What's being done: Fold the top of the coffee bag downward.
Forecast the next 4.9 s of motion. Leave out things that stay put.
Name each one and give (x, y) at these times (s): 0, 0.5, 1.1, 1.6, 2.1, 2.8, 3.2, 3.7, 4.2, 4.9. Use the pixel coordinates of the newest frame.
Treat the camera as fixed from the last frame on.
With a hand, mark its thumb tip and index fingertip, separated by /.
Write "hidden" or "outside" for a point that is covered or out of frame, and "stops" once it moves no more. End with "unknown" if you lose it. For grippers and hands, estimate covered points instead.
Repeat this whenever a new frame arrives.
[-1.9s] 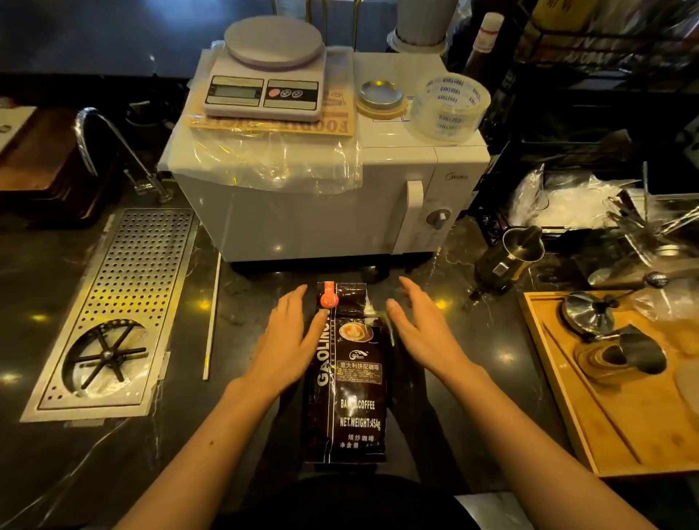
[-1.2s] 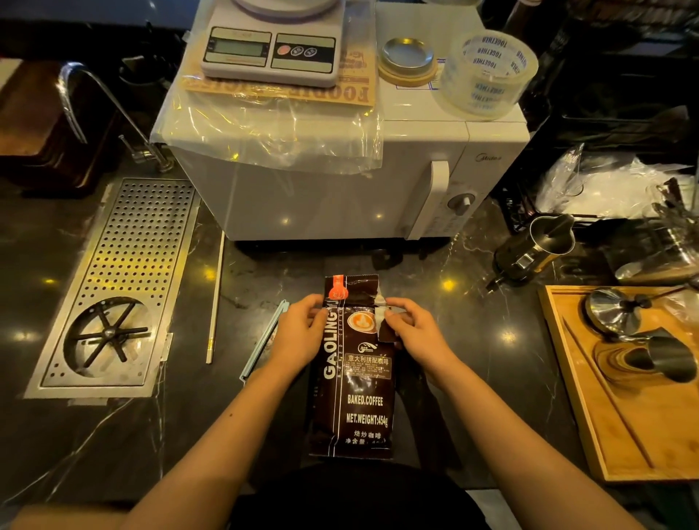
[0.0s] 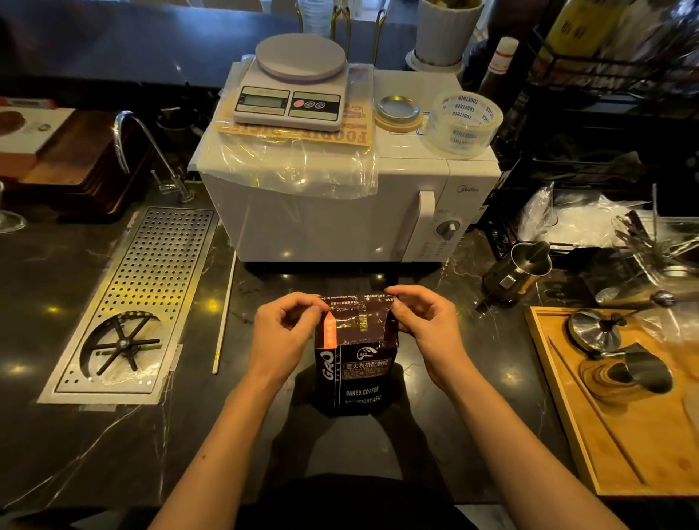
dark brown coffee bag: (356, 354) (357, 365) (359, 372) (357, 376) (355, 374) (353, 368) (351, 369) (351, 373) (353, 377) (353, 381)
left hand: (321, 308)/(328, 307) (337, 323)/(337, 296) (368, 319)/(366, 314) (357, 329)/(358, 322) (356, 318)/(351, 315) (332, 304)/(344, 306) (328, 307)/(345, 309) (343, 318)/(344, 312) (345, 323)/(347, 320) (350, 333)/(347, 331)
right hand: (393, 303)/(386, 290) (398, 305)/(385, 297) (386, 319)/(381, 315) (377, 322)/(372, 326) (363, 311)/(366, 307) (374, 299)/(364, 302) (378, 303)/(364, 308) (380, 311)/(369, 316) (363, 320)/(361, 323) (372, 329)/(376, 335)

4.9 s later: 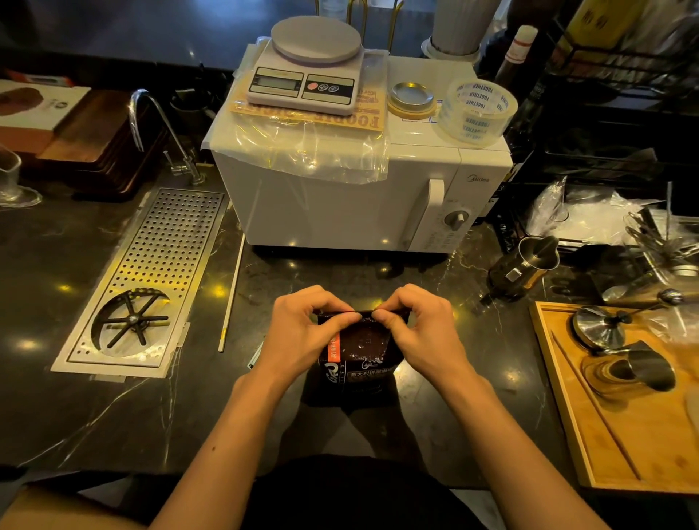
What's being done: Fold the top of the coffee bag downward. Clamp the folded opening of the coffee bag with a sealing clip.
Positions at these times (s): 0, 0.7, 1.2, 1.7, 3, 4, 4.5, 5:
dark brown coffee bag: (356, 360) (361, 357) (358, 356) (359, 359) (246, 420) (258, 395) (287, 377) (328, 353)
light blue sealing clip: (257, 355) (257, 355) (257, 355) (257, 355) (257, 355) (292, 324) (314, 338) (337, 324)
left hand: (355, 315)/(352, 313) (333, 314)/(340, 312) (325, 311)/(334, 305) (342, 324)/(341, 320) (203, 420)/(191, 400) (222, 379)/(212, 362) (278, 335)/(274, 321) (308, 321)/(307, 304)
right hand: (377, 313)/(380, 318) (391, 308)/(385, 311) (389, 316)/(389, 307) (386, 322)/(385, 308) (302, 332)/(291, 322) (324, 326)/(318, 321) (369, 333)/(358, 325) (373, 327)/(377, 310)

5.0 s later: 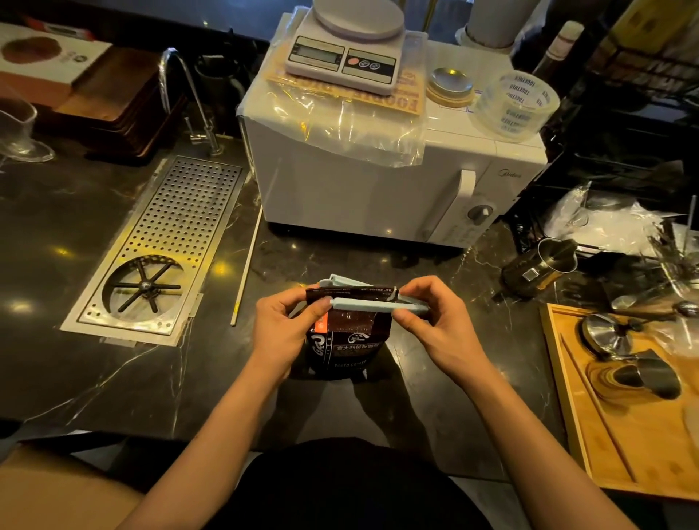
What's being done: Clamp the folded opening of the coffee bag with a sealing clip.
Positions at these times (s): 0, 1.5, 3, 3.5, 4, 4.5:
light blue sealing clip: (374, 303) (343, 309) stops
left hand: (329, 301)/(330, 284) (337, 323)/(323, 287) (315, 309)/(315, 289) (330, 311)/(328, 297) (339, 312)/(340, 295) (335, 312)/(336, 298)
right hand: (395, 312)/(400, 296) (360, 319)/(364, 294) (360, 314)/(362, 290) (339, 310)/(336, 291) (340, 311)/(337, 291) (346, 312)/(344, 295)

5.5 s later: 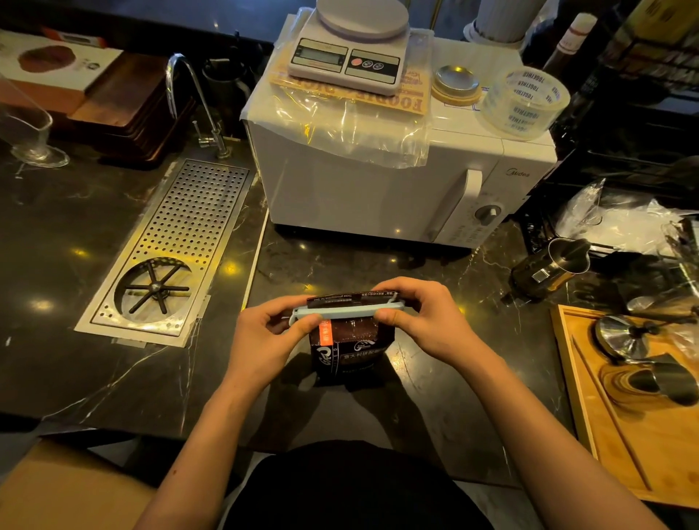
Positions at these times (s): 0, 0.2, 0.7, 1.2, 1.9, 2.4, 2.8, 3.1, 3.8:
light blue sealing clip: (349, 311) (347, 310) (348, 313) (347, 321) (345, 327) (349, 322) (348, 315) (346, 320) (347, 321)
left hand: (314, 318)/(313, 295) (309, 314)/(310, 294) (343, 298)/(347, 290) (341, 300)/(341, 297) (322, 312)/(324, 307) (320, 307)/(318, 305) (326, 306)/(328, 297) (337, 304)/(340, 302) (328, 305)/(330, 303)
right hand: (376, 312)/(370, 293) (382, 311)/(375, 289) (357, 296)/(352, 289) (357, 298)/(355, 300) (365, 308)/(361, 309) (379, 302)/(374, 303) (370, 299)/(365, 293) (357, 299)/(355, 301) (366, 301)/(372, 304)

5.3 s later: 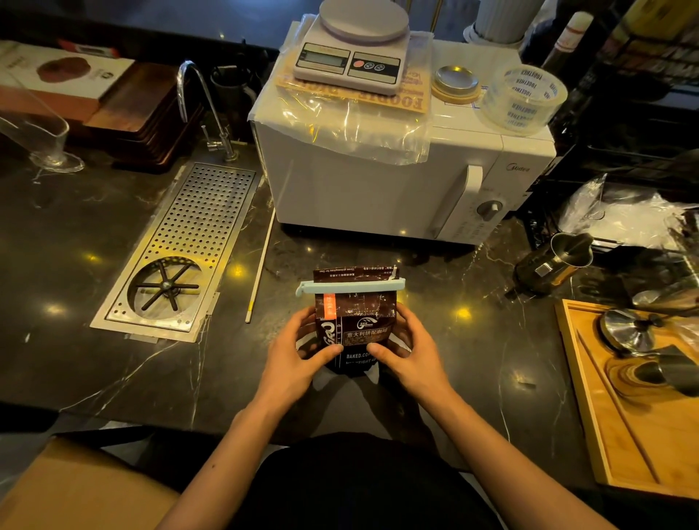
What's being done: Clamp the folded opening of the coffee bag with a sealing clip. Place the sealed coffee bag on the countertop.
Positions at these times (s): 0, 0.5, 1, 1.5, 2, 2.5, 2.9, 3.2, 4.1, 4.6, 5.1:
dark brown coffee bag: (356, 321) (354, 321) (366, 304) (597, 439) outside hidden hidden hidden hidden hidden hidden
light blue sealing clip: (352, 286) (352, 282) (373, 264) (631, 389) hidden hidden hidden hidden hidden hidden hidden
left hand: (339, 347)/(318, 305) (333, 342)/(322, 299) (335, 328)/(324, 273) (553, 476)/(563, 399) outside unknown
right hand: (368, 346)/(388, 301) (364, 345)/(381, 307) (370, 341)/(402, 302) (589, 494)/outside unknown

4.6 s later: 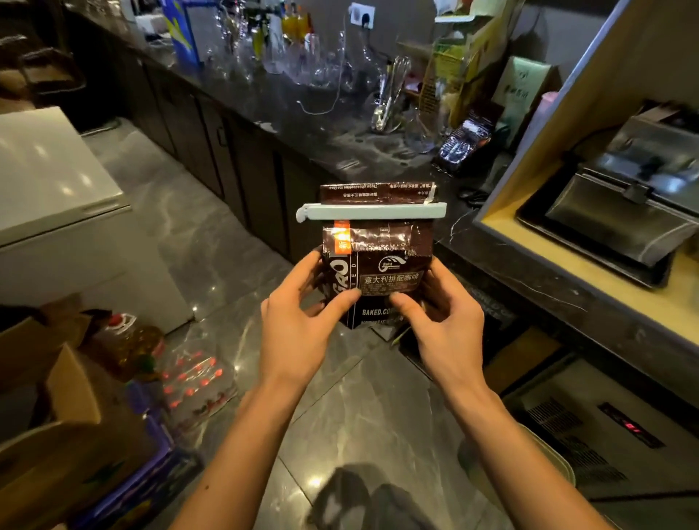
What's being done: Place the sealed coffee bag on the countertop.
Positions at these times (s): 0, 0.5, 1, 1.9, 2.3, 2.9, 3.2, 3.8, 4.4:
dark brown coffee bag: (377, 258) (417, 171) (425, 131) (373, 102) (406, 110) (441, 131) (439, 139) (447, 146) (450, 151)
light blue sealing clip: (372, 211) (418, 138) (428, 103) (378, 82) (414, 93) (448, 118) (448, 126) (457, 134) (459, 139)
left hand: (357, 292)/(330, 245) (404, 186)/(390, 152) (412, 142)/(402, 113) (360, 109)/(356, 84) (393, 120)/(394, 98) (429, 135)/(431, 120) (427, 141)/(430, 129) (434, 146)/(438, 137) (439, 150)/(445, 138)
right hand: (393, 293)/(416, 245) (427, 196)/(447, 168) (431, 157)/(449, 133) (376, 123)/(396, 108) (407, 128)/(423, 109) (438, 146)/(456, 131) (436, 150)/(454, 142) (443, 157)/(460, 153) (444, 160)/(466, 155)

